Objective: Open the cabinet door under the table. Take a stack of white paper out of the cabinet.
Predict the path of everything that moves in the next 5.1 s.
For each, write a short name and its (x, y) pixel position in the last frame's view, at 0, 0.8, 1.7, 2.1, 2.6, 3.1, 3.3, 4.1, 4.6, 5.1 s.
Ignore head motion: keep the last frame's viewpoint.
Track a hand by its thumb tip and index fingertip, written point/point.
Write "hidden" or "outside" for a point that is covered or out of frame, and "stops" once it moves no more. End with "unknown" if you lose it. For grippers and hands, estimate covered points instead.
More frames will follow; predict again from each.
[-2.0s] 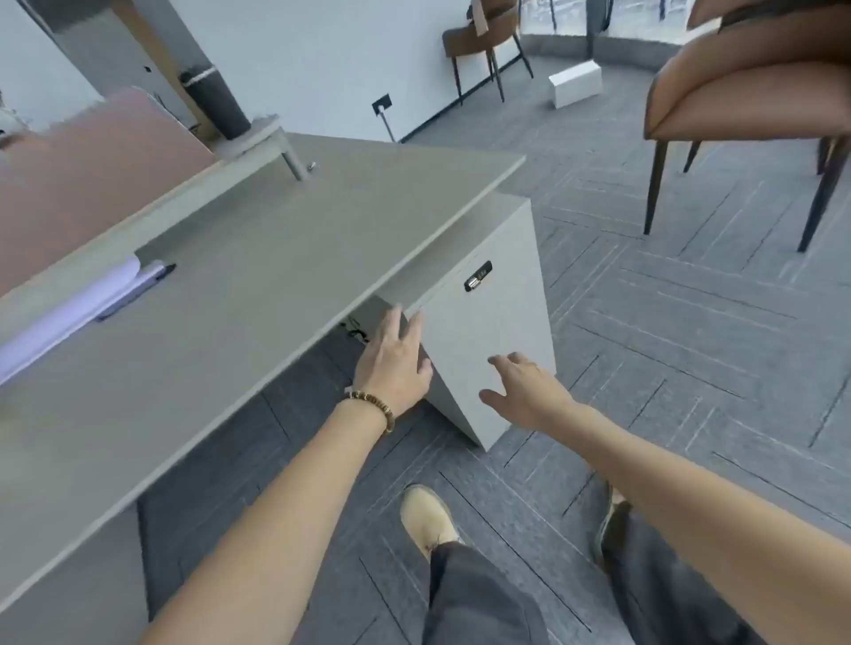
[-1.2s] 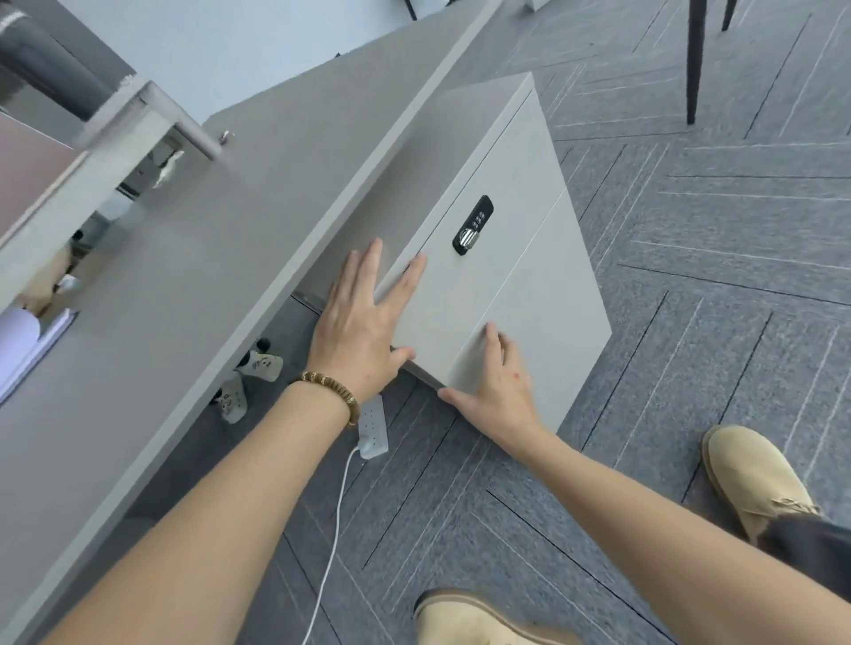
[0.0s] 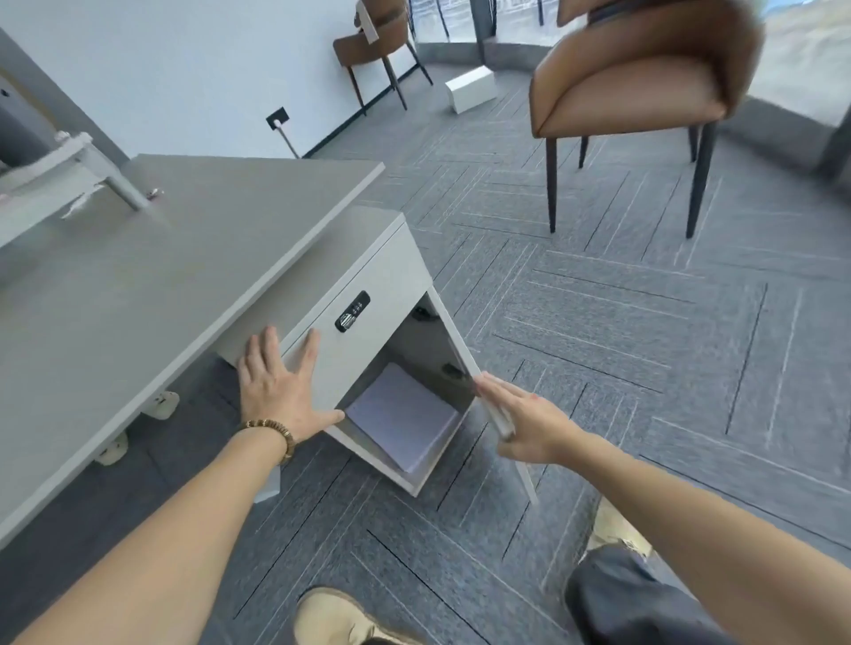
grey cabinet door: (481, 392) (529, 359) (560, 349) stops
stack of white paper: (400, 416) (400, 416) (400, 416) (400, 416) (399, 407) (400, 406) (407, 414) (430, 435) (435, 433) (451, 424)
left hand: (349, 409)/(310, 322) (359, 390)/(319, 334) (419, 435)/(392, 424) (428, 440)/(396, 436) (430, 447)/(392, 448) (433, 434)/(395, 440) (444, 440)/(403, 446) (446, 465)/(422, 478) (440, 466)/(424, 466) (452, 471)/(427, 469)
right hand: (504, 445)/(473, 373) (500, 359)/(525, 299) (444, 410)/(452, 389) (453, 418)/(450, 401) (449, 428)/(447, 398) (439, 429)/(443, 395) (449, 436)/(454, 402) (462, 446)/(474, 430) (472, 442)/(468, 426) (508, 442)/(507, 423)

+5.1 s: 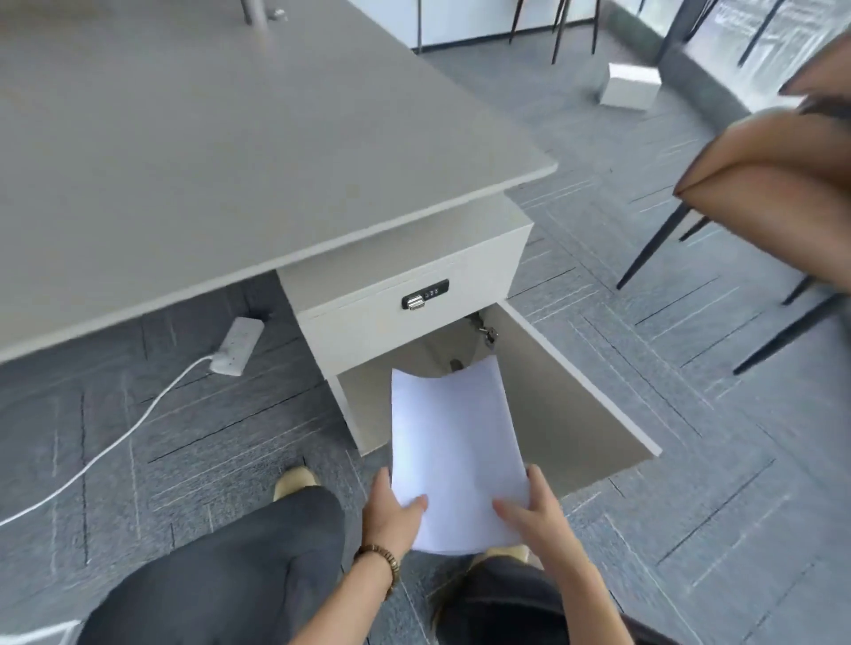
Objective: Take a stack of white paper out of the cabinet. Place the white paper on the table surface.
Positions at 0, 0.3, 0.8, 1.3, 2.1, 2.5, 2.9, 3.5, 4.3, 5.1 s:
stack of white paper: (455, 459) (498, 507) hidden hidden outside outside outside outside (224, 21) (300, 41)
left hand: (429, 499)/(404, 476) (434, 528)/(414, 496) outside unknown
right hand: (499, 509)/(506, 487) (568, 595)/(579, 554) unknown

